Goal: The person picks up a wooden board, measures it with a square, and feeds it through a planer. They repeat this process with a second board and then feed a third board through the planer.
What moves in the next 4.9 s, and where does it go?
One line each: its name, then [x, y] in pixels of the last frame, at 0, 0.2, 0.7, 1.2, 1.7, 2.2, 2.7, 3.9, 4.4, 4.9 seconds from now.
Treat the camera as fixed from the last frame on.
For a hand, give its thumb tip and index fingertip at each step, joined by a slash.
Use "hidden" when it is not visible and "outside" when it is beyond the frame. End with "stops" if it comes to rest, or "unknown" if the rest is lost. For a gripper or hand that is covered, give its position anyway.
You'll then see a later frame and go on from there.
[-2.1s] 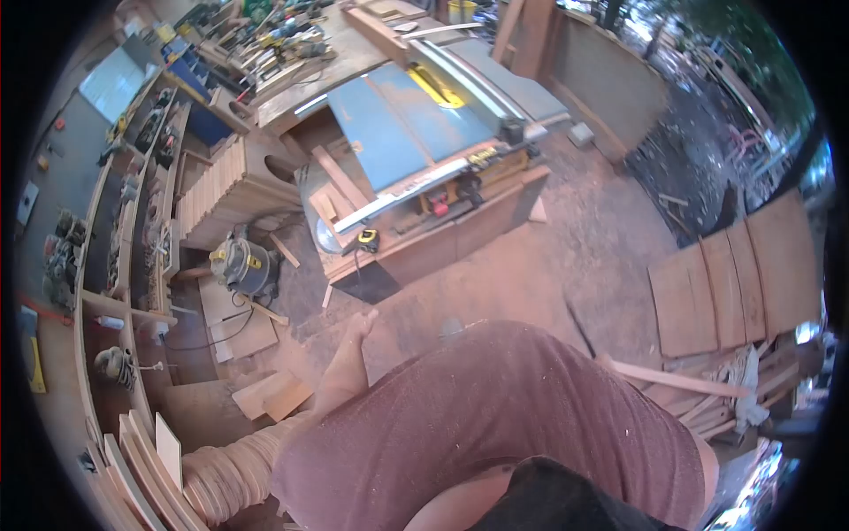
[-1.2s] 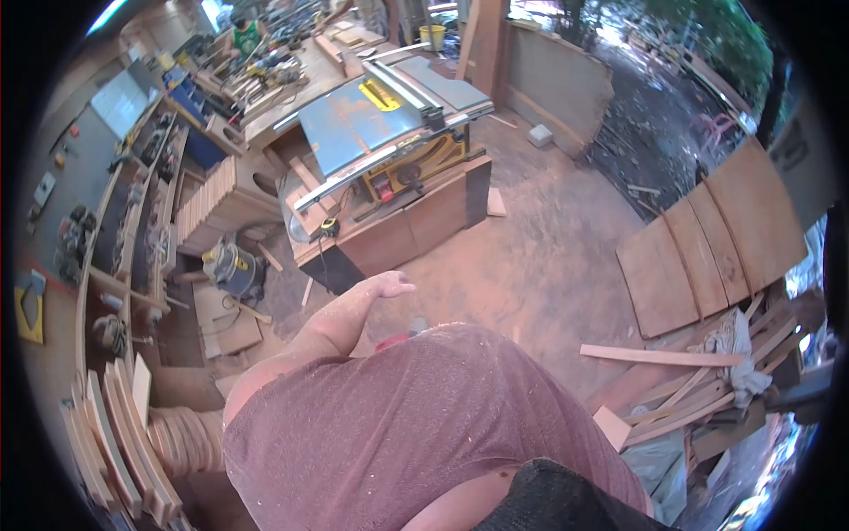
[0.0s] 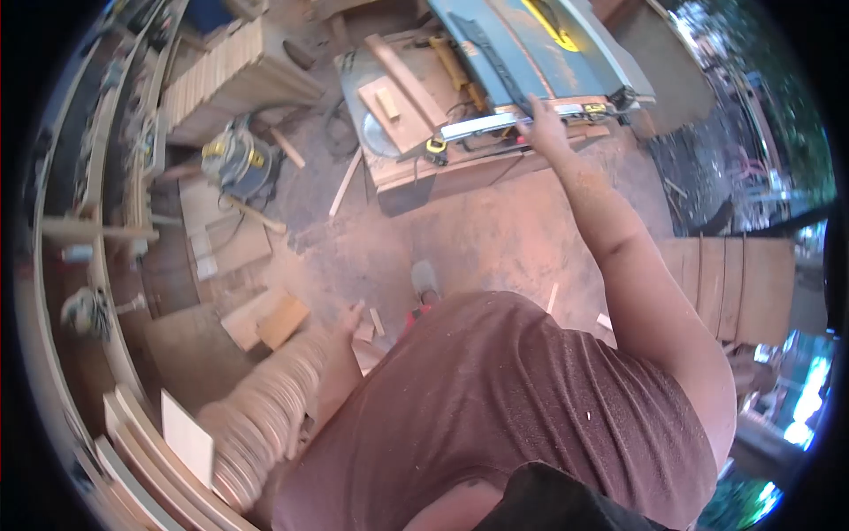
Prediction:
left hand: [363, 299]/[358, 300] [368, 297]/[363, 299] [458, 202]/[445, 205] [612, 201]/[596, 191] [672, 147]/[671, 144] [672, 79]/[664, 73] [633, 20]/[621, 16] [612, 0]/[609, 8] [607, 15]/[606, 22] outside
right hand: [520, 118]/[532, 93] [548, 204]/[552, 172] [623, 288]/[621, 292] [652, 270]/[649, 263] [681, 240]/[678, 243] [692, 156]/[689, 159] [651, 51]/[648, 49] outside outside outside

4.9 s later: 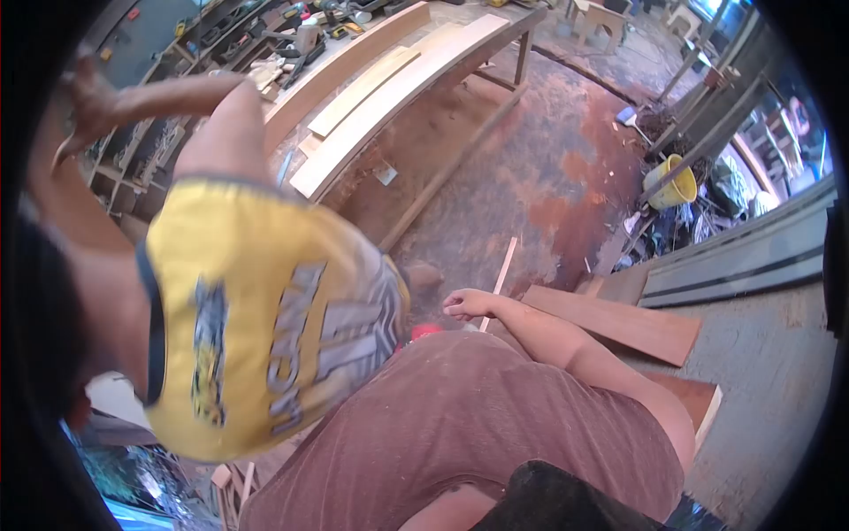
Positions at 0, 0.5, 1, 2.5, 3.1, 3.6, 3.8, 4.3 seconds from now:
long thick wooden board: [337, 72] [337, 72] [327, 79] [398, 79] [392, 83] [442, 86] [446, 103] [424, 103]
left hand: [315, 320]/[301, 303] [216, 189]/[184, 173] [326, 69]/[313, 62] [341, 88]/[335, 76] [283, 124]/[292, 120] [363, 68]/[365, 66] [395, 71]/[397, 75] [398, 68]/[401, 72]
right hand: [445, 310]/[445, 304] [491, 235]/[490, 233] [532, 142]/[537, 146] outside outside [590, 41]/[588, 50] [582, 60]/[584, 68] [563, 54]/[563, 65]

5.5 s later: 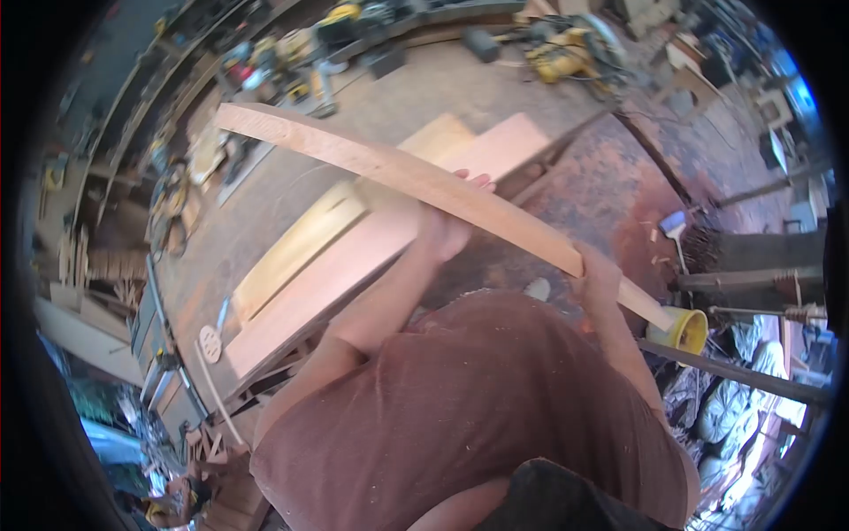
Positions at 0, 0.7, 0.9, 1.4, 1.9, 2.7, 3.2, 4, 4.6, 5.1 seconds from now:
long thick wooden board: [458, 196] [662, 100] [683, 76] [732, 109] [767, 119] [788, 144] [798, 149] [814, 164] hidden hidden
left hand: [433, 172]/[466, 170] [669, 94]/[665, 104] [713, 81]/[706, 84] [714, 67]/[712, 63] [655, 95]/[649, 95] [745, 80]/[741, 78] [754, 94]/[750, 93] [788, 143]/[785, 144] unknown
right hand: [564, 261]/[575, 242] [695, 193]/[701, 185] [719, 162]/[721, 166] [743, 161]/[738, 172] [770, 148]/[766, 152] [787, 152]/[784, 155] [798, 150]/[796, 152] [816, 172]/[815, 174] unknown

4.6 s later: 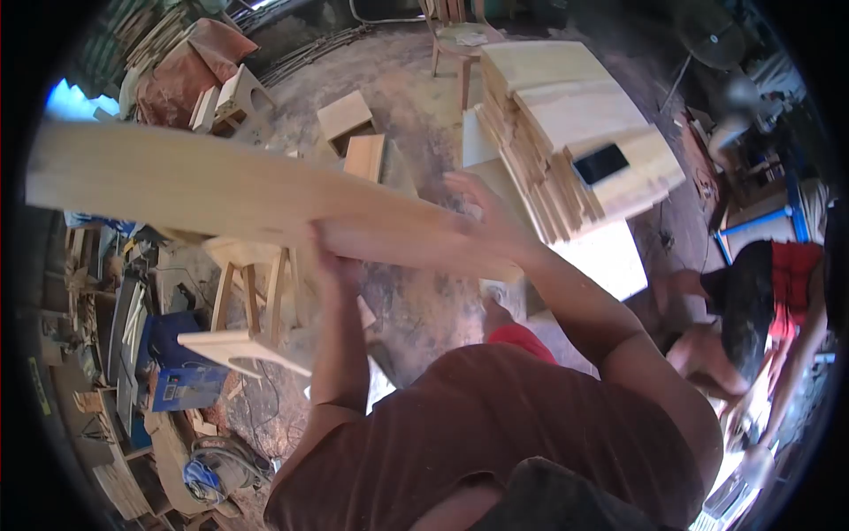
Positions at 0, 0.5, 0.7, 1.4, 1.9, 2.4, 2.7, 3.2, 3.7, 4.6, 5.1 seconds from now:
long thick wooden board: [299, 202] [281, 64] [293, 31] outside outside outside outside outside outside outside [714, 24]
left hand: [306, 223]/[313, 198] [248, 42]/[252, 45] [260, 10]/[262, 12] outside outside outside outside outside outside outside [693, 6]/[693, 10]
right hand: [445, 216]/[450, 177] outside/[503, 2] outside [514, 27]/[521, 36] outside outside outside [550, 0]/[547, 5] [634, 13]/[636, 17] [702, 23]/[701, 24] [732, 49]/[731, 51]

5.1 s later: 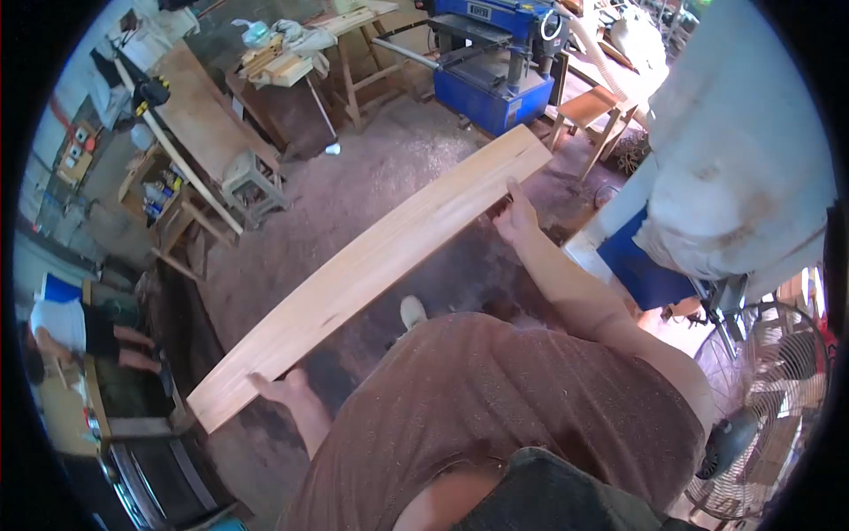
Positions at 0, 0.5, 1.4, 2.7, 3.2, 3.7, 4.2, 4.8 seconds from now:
long thick wooden board: [371, 263] [399, 80] [421, 41] [450, 19] outside stops
left hand: [247, 371]/[253, 349] [262, 146]/[270, 145] [326, 85]/[330, 90] [440, 23]/[435, 20] outside outside outside [463, 4]/[461, 5]
right hand: [510, 179]/[500, 179] [500, 70]/[491, 75] [459, 31]/[462, 36] outside outside [481, 4]/[483, 5] [466, 10]/[464, 18] outside/[471, 3]

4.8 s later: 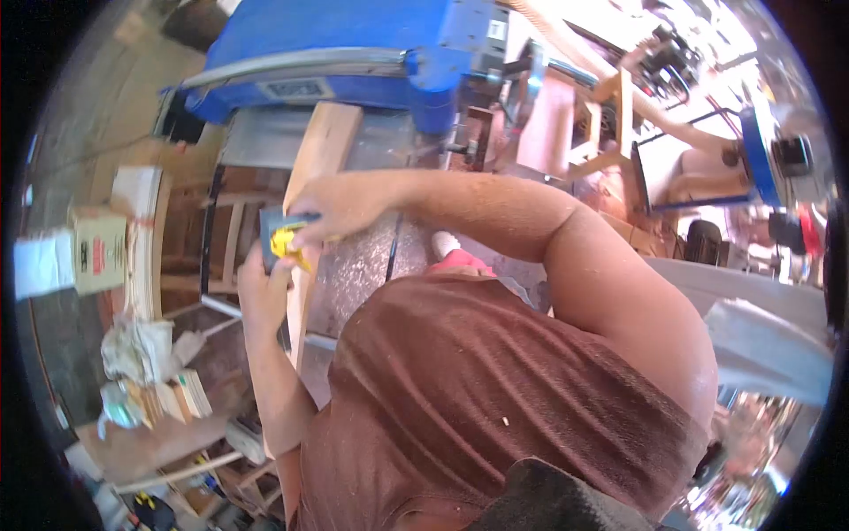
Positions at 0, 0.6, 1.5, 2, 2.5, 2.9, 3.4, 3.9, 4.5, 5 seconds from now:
yellow combination square with steel rule: [285, 239] [340, 209] [335, 239] [320, 246] [327, 250] [332, 249] [331, 247] [318, 232] [319, 233] [206, 160]
left hand: [286, 250]/[282, 240] [337, 215]/[336, 215] [337, 244]/[346, 241] [318, 253]/[331, 267] [328, 256]/[337, 259] [331, 259]/[339, 264] [330, 255]/[342, 261] [316, 239]/[330, 255] [314, 238]/[322, 247] [209, 173]/[222, 154]
right hand: [299, 243]/[302, 230] [347, 220]/[350, 209] [347, 249]/[353, 227] [341, 252]/[337, 230] [342, 256]/[338, 231] [349, 261]/[348, 226] [347, 257]/[352, 221] [336, 241]/[338, 209] [330, 242]/[336, 232] [299, 230]/[290, 217]

